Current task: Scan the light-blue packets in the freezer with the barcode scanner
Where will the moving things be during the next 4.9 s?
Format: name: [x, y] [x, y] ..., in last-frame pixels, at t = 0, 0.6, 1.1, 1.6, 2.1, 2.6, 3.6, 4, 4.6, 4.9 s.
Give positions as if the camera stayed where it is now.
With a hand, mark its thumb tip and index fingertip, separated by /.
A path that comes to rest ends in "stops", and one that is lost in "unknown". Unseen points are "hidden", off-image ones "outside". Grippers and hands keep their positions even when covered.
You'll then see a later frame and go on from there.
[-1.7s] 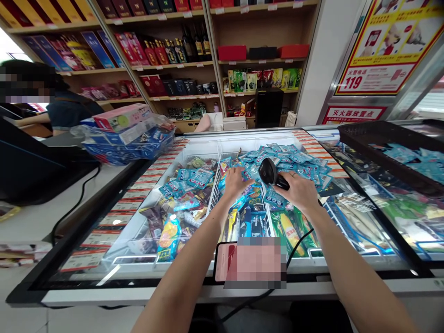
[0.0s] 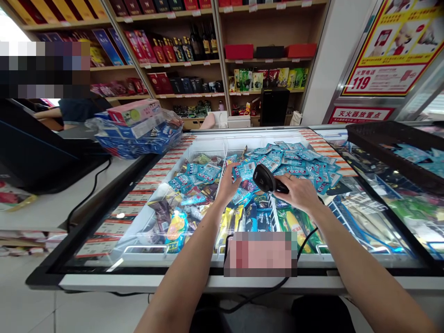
black handheld barcode scanner: [267, 180] [263, 182] [271, 176] [281, 165] [275, 170] [267, 176] [262, 182] [266, 178] [282, 167] [285, 165]
light-blue packet: [243, 171] [240, 169] [232, 168] [217, 172] hidden hidden hidden hidden hidden hidden
light-blue packet: hidden hidden hidden [255, 176] [251, 176] [245, 168] [245, 170] [241, 167] [225, 169] hidden
left hand: [239, 179]/[240, 165] [235, 178]/[235, 165] [230, 176]/[228, 162] [233, 173]/[229, 167] [251, 180]/[243, 172] [241, 171]/[237, 161] [241, 171]/[241, 163] [236, 169]/[235, 161] [239, 175]/[241, 172] [224, 174]/[229, 171]
right hand: [274, 191]/[275, 179] [272, 194]/[272, 181] [277, 187]/[279, 175] [284, 178]/[288, 165] [280, 182]/[282, 170] [276, 189]/[275, 174] [272, 193]/[271, 180] [275, 190]/[274, 177] [285, 179]/[289, 168] [288, 177]/[293, 167]

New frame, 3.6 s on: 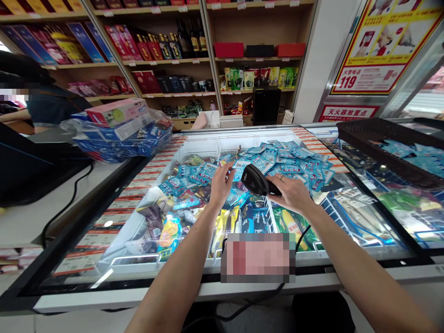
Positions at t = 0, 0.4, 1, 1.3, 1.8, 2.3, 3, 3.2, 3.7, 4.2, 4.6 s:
black handheld barcode scanner: [257, 182] [261, 178] [276, 166] [280, 164] [282, 162] [279, 165] [266, 176] [264, 181] [262, 182] [265, 178] [267, 175]
light-blue packet: [239, 170] [236, 168] [219, 171] hidden hidden hidden hidden hidden hidden hidden hidden
light-blue packet: hidden hidden hidden hidden [244, 170] [246, 174] [239, 168] [239, 168] [239, 167] [228, 168] [220, 173]
left hand: [235, 171]/[235, 164] [230, 170]/[229, 162] [233, 176]/[235, 173] [218, 175]/[223, 172] [247, 175]/[251, 164] [253, 178]/[252, 177] [241, 174]/[234, 163] [241, 174]/[234, 163] [240, 174]/[233, 162] [230, 173]/[223, 158] [233, 176]/[236, 173]
right hand: [268, 193]/[266, 180] [271, 190]/[269, 177] [281, 178]/[284, 167] [283, 176]/[287, 166] [284, 175]/[289, 165] [283, 177]/[286, 167] [275, 187]/[275, 176] [273, 190]/[272, 179] [272, 192]/[271, 182] [274, 188]/[273, 177] [275, 186]/[275, 174]

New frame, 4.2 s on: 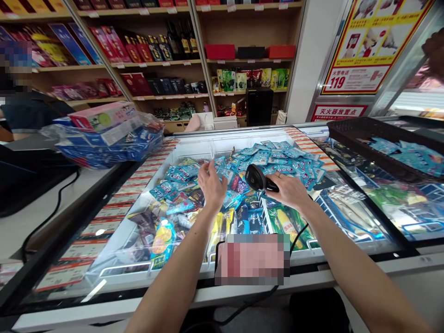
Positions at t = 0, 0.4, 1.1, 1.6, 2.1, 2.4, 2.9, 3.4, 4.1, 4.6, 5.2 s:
black handheld barcode scanner: [258, 179] [259, 176] [268, 170] [269, 169] [266, 170] [263, 173] [262, 174] [260, 175] [252, 183] [251, 183] [246, 183]
light-blue packet: [221, 171] [213, 176] hidden hidden hidden hidden hidden hidden hidden hidden hidden
bunch of light-blue packets: hidden hidden [246, 157] [246, 157] [246, 157] [241, 176] [244, 183] hidden hidden hidden hidden
light-blue packet: hidden hidden hidden hidden hidden [240, 162] [239, 163] [233, 168] [230, 172] stops
left hand: [222, 176]/[215, 161] [226, 179]/[229, 176] [211, 176]/[214, 169] [239, 163]/[238, 156] [249, 164]/[246, 156] [243, 174]/[243, 169] [239, 167]/[235, 160] [229, 172]/[226, 164] [228, 176]/[226, 168] stops
right hand: [267, 189]/[266, 178] [268, 188]/[267, 175] [275, 181]/[275, 170] [277, 180]/[277, 170] [275, 181]/[274, 170] [274, 183]/[272, 171] [272, 184]/[270, 173] [271, 186]/[268, 174] [265, 192]/[261, 179] [261, 193]/[259, 181] [256, 192]/[255, 180]

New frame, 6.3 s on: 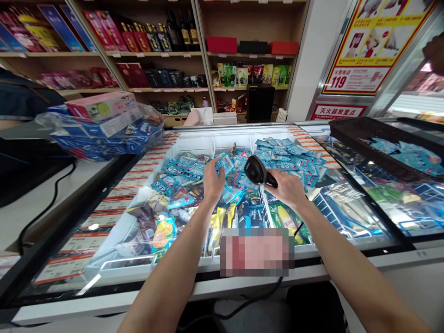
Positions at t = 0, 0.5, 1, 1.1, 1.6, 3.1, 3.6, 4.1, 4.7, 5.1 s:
black handheld barcode scanner: [258, 172] [262, 170] [262, 170] [261, 170] [261, 171] [254, 180] stops
light-blue packet: [224, 165] [197, 166] hidden hidden hidden hidden hidden hidden hidden hidden
light-blue packet: hidden hidden [228, 170] [229, 170] [228, 168] [225, 163] [225, 161] [226, 164] [222, 165] [209, 164]
left hand: [222, 169]/[221, 159] [209, 170]/[203, 159] [236, 174]/[236, 167] [238, 177]/[241, 168] [234, 174]/[236, 167] [224, 168]/[215, 158] [225, 168]/[217, 157] [224, 168]/[222, 163] [221, 168]/[219, 161] [219, 170]/[213, 161]

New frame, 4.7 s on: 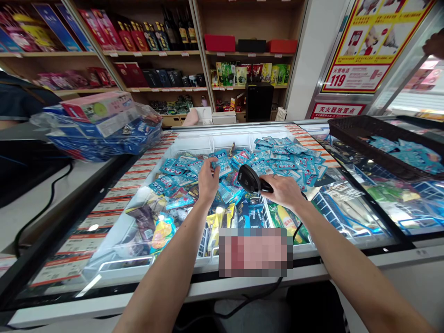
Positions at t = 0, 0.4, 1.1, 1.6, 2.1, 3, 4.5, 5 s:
light-blue packet: [221, 165] [207, 164] hidden hidden hidden hidden hidden hidden
light-blue packet: hidden hidden hidden [234, 177] [232, 176] [232, 166] [227, 164] [228, 165]
left hand: [219, 167]/[217, 161] [218, 170]/[211, 161] [227, 171]/[228, 168] [243, 181]/[238, 173] [239, 178]/[238, 173] [234, 174]/[229, 163] [226, 169]/[221, 156] [226, 169]/[221, 156]

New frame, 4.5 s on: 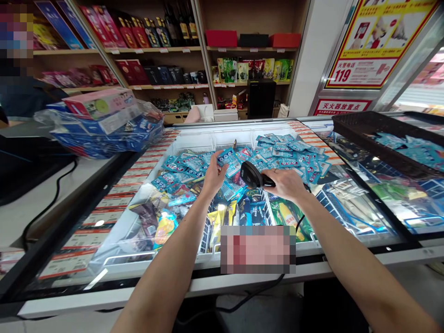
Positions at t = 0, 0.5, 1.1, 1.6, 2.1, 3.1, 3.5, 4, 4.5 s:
black handheld barcode scanner: [254, 176] [254, 176] [253, 176] [253, 176] [262, 165] [267, 160] [264, 163] [261, 166] [254, 173]
light-blue packet: [228, 161] [229, 162] [229, 162] [227, 161] [217, 160] hidden hidden hidden hidden
light-blue packet: hidden hidden hidden hidden hidden [238, 172] [235, 166] [228, 161] [227, 161]
left hand: [227, 166]/[222, 152] [227, 166]/[223, 153] [227, 165]/[222, 153] [226, 165]/[220, 153] [228, 167]/[226, 156] [247, 179]/[247, 176] [247, 178]/[242, 163] [229, 166]/[220, 153] [227, 165]/[221, 154]
right hand: [265, 186]/[263, 175] [265, 185]/[264, 175] [264, 187]/[262, 175] [264, 187]/[262, 175] [269, 176]/[270, 165] [273, 171]/[276, 161] [270, 174]/[272, 164] [268, 178]/[270, 167] [264, 184]/[264, 173]

